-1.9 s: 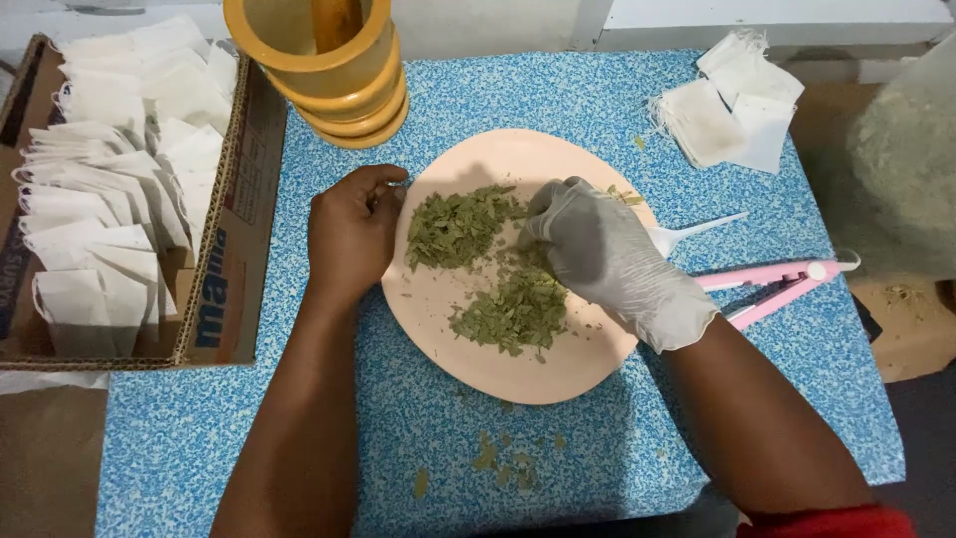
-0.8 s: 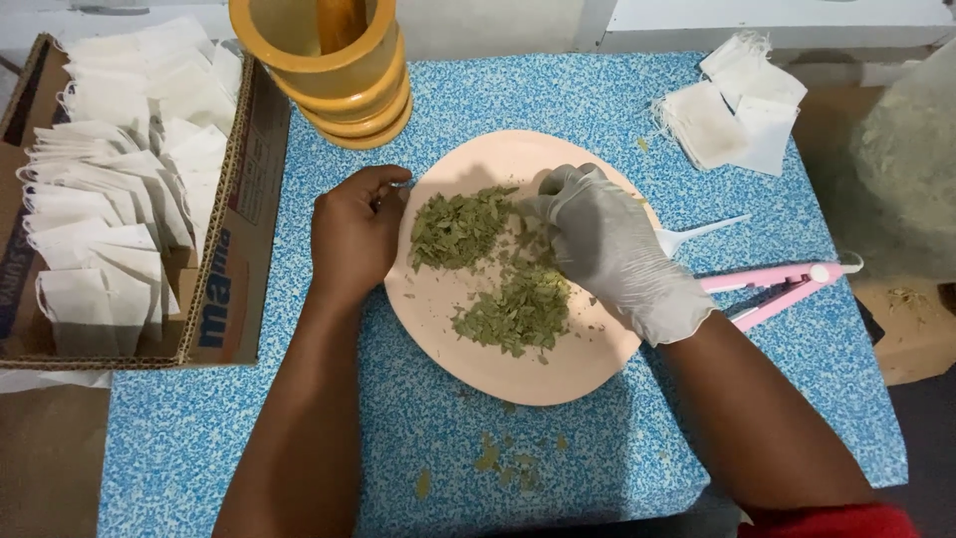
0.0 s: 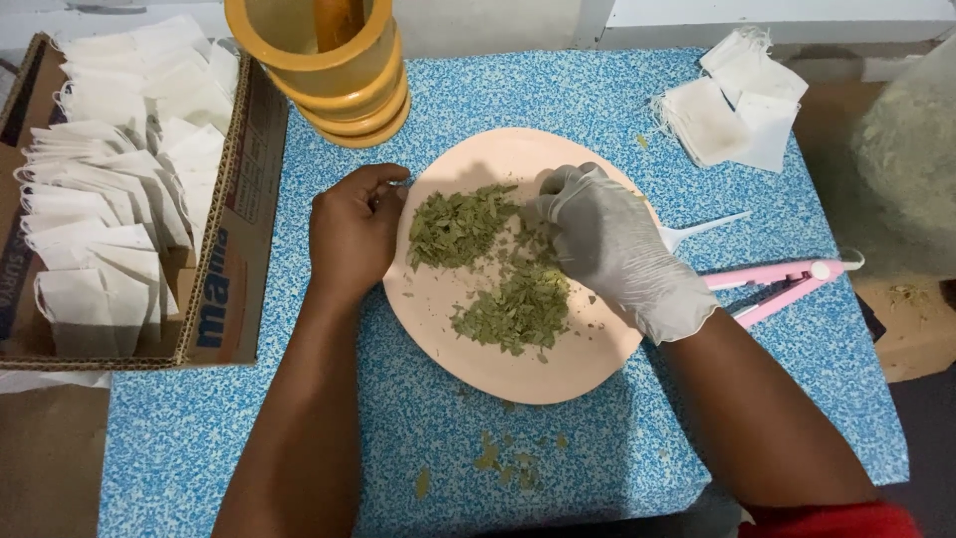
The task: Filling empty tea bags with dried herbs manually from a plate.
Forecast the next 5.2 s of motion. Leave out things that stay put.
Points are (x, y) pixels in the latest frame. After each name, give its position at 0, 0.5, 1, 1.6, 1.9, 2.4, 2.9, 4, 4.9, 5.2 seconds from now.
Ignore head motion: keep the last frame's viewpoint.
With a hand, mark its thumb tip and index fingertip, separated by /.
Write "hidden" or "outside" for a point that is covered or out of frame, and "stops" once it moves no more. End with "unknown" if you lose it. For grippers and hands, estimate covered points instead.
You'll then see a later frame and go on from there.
small dried herb stem: hidden hidden hidden hidden hidden hidden (528, 231) (519, 232) (513, 230) (508, 230)
loose dried green herb leaves: (530, 235) (524, 232) (534, 238) (530, 250) (527, 247) (523, 245) (521, 249) (533, 260) stops
left hand: (387, 187)/(403, 171) (390, 189)/(404, 171) (383, 185)/(403, 167) (384, 187)/(403, 168) (386, 189)/(403, 171) (385, 188)/(403, 171) (384, 188)/(404, 170) (498, 247)/(516, 217) (482, 239)/(495, 197) (482, 242)/(496, 197)
right hand: (547, 232)/(529, 216) (541, 227)/(525, 216) (554, 238)/(540, 221) (549, 259)/(530, 247) (544, 259)/(527, 247) (527, 258)/(524, 238) (525, 256)/(534, 239) (533, 247)/(530, 251) (525, 252)/(529, 248) (525, 233)/(518, 225)

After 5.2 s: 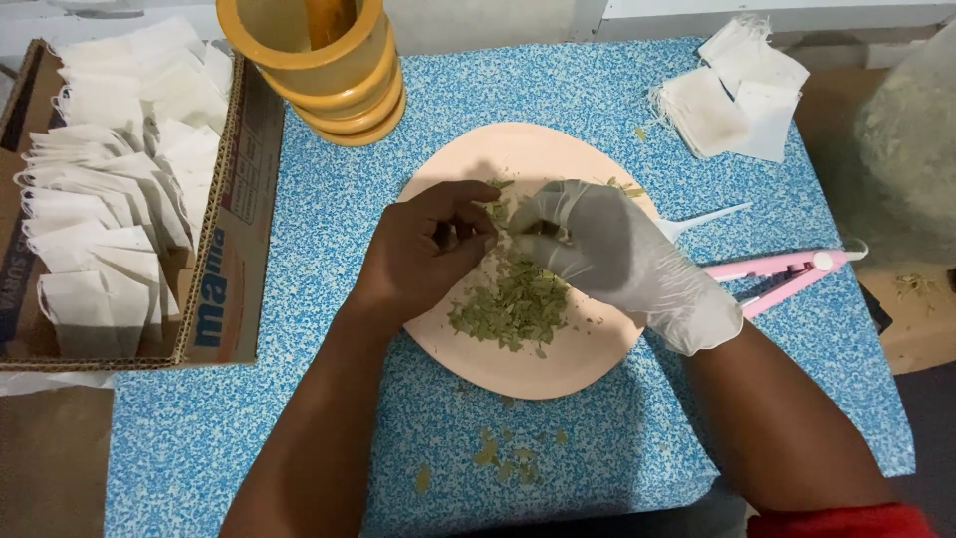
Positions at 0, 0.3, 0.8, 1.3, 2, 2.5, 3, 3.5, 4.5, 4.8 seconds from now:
small dried herb stem: (503, 226) (504, 226) (598, 193) (629, 188) (620, 195) hidden hidden hidden hidden hidden
loose dried green herb leaves: (515, 257) (515, 257) (515, 257) (515, 257) (515, 257) (518, 239) (518, 250) (544, 267) (547, 273) (547, 273)
left hand: (477, 238)/(491, 193) (478, 233)/(492, 192) (394, 179)/(396, 143) (379, 182)/(372, 144) (379, 181)/(374, 148) (381, 173)/(382, 148) stops
right hand: (521, 229)/(514, 221) (519, 237)/(513, 234) (599, 194)/(593, 197) (651, 184)/(640, 186) (646, 156)/(631, 146) (535, 239)/(522, 223) (543, 258)/(528, 239) (558, 260)/(539, 249) (561, 212)/(553, 205) (564, 231)/(553, 232)

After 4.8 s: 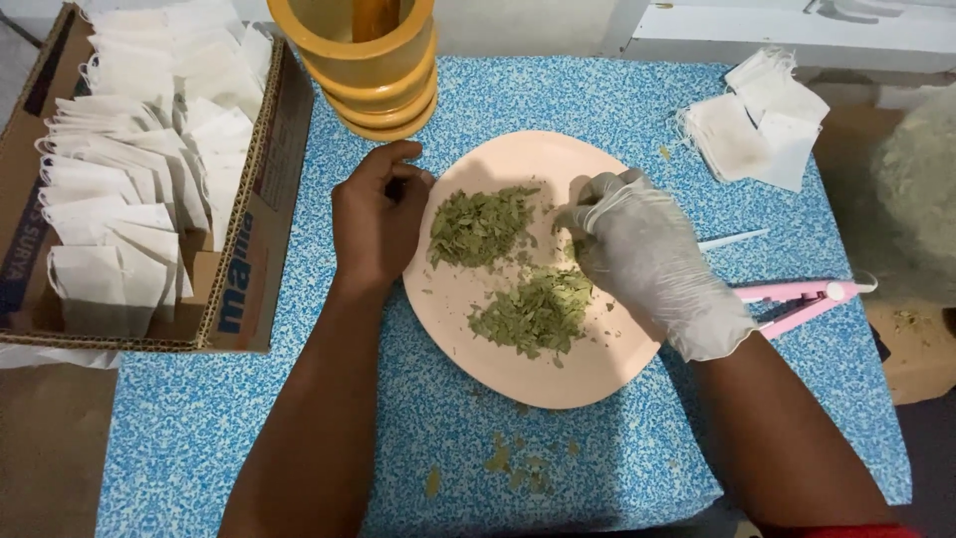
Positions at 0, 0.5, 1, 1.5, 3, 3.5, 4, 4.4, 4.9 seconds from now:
loose dried green herb leaves: (563, 282) (563, 282) (563, 282) (563, 282) (533, 252) (542, 256) (555, 268) stops
right hand: (585, 243)/(574, 242) (589, 227)/(584, 222) (604, 226)/(598, 224) (615, 218)/(607, 203) (547, 246)/(532, 220) (556, 241)/(547, 215) (547, 247)/(539, 220) (574, 247)/(560, 226) (561, 241)/(550, 220)

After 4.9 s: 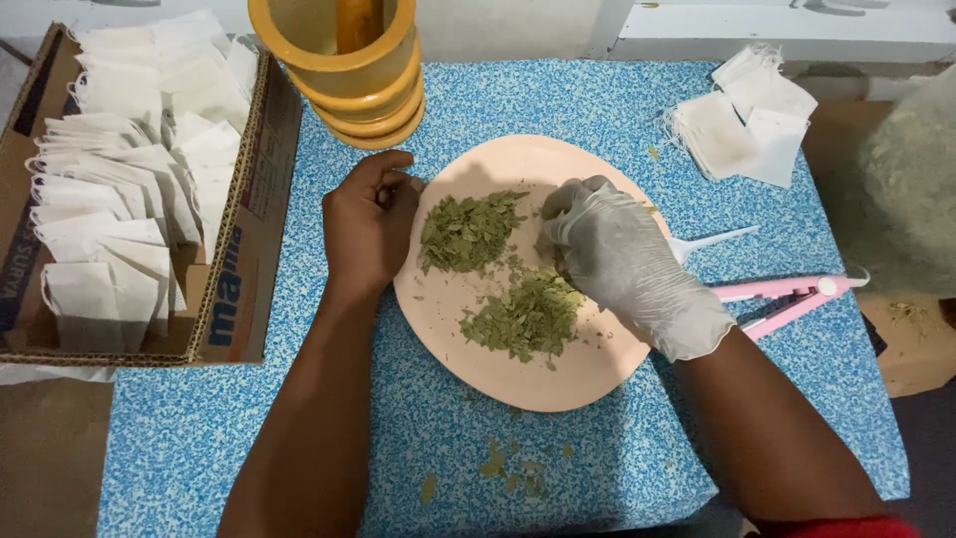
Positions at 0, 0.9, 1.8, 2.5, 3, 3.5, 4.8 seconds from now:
loose dried green herb leaves: (544, 265) (532, 261) (524, 250) (504, 253) (496, 265) (499, 264) (504, 274)
right hand: (551, 240)/(539, 220) (553, 256)/(528, 228) (544, 259)/(526, 233) (521, 250)/(501, 231) (509, 255)/(501, 247) (514, 248)/(500, 244) (516, 273)/(515, 251)

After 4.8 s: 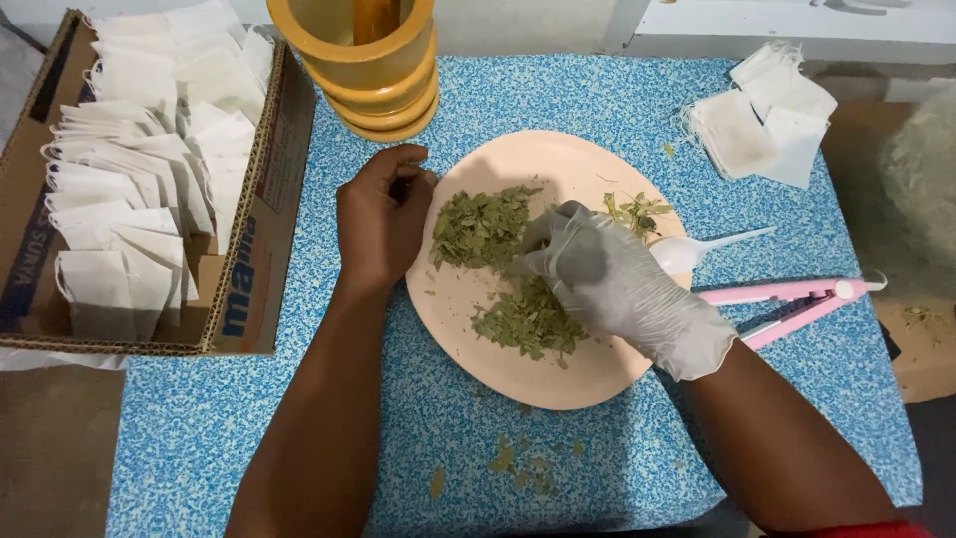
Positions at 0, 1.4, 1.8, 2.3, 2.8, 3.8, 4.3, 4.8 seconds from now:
right hand: (528, 271)/(527, 249) (524, 246)/(524, 242) (520, 242)/(531, 236) (521, 243)/(528, 237) (547, 260)/(540, 240) (527, 274)/(515, 274) (510, 270)/(500, 270) (502, 273)/(495, 273)

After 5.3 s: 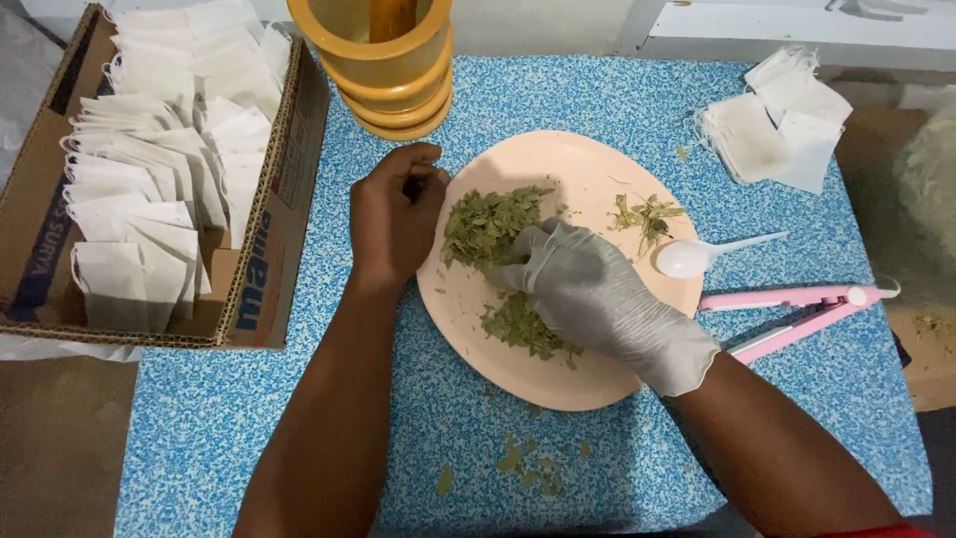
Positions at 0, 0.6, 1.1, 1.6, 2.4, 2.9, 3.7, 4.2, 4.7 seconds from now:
small dried herb sprig: hidden hidden hidden hidden hidden (510, 266) (537, 228) (540, 224) (538, 219)
left hand: (431, 173)/(433, 150) (430, 169)/(432, 146) (431, 172)/(432, 149) (432, 172)/(433, 149) (431, 172)/(433, 148) (433, 173)/(434, 150) (511, 245)/(532, 209) (515, 237)/(540, 216) (511, 228)/(528, 203)
right hand: (506, 280)/(501, 279) (506, 290)/(504, 286) (497, 265)/(501, 283) (510, 268)/(515, 272) (518, 264)/(510, 267) (520, 257)/(509, 259) (566, 239)/(547, 245) (558, 229)/(548, 239) (559, 224)/(543, 213)

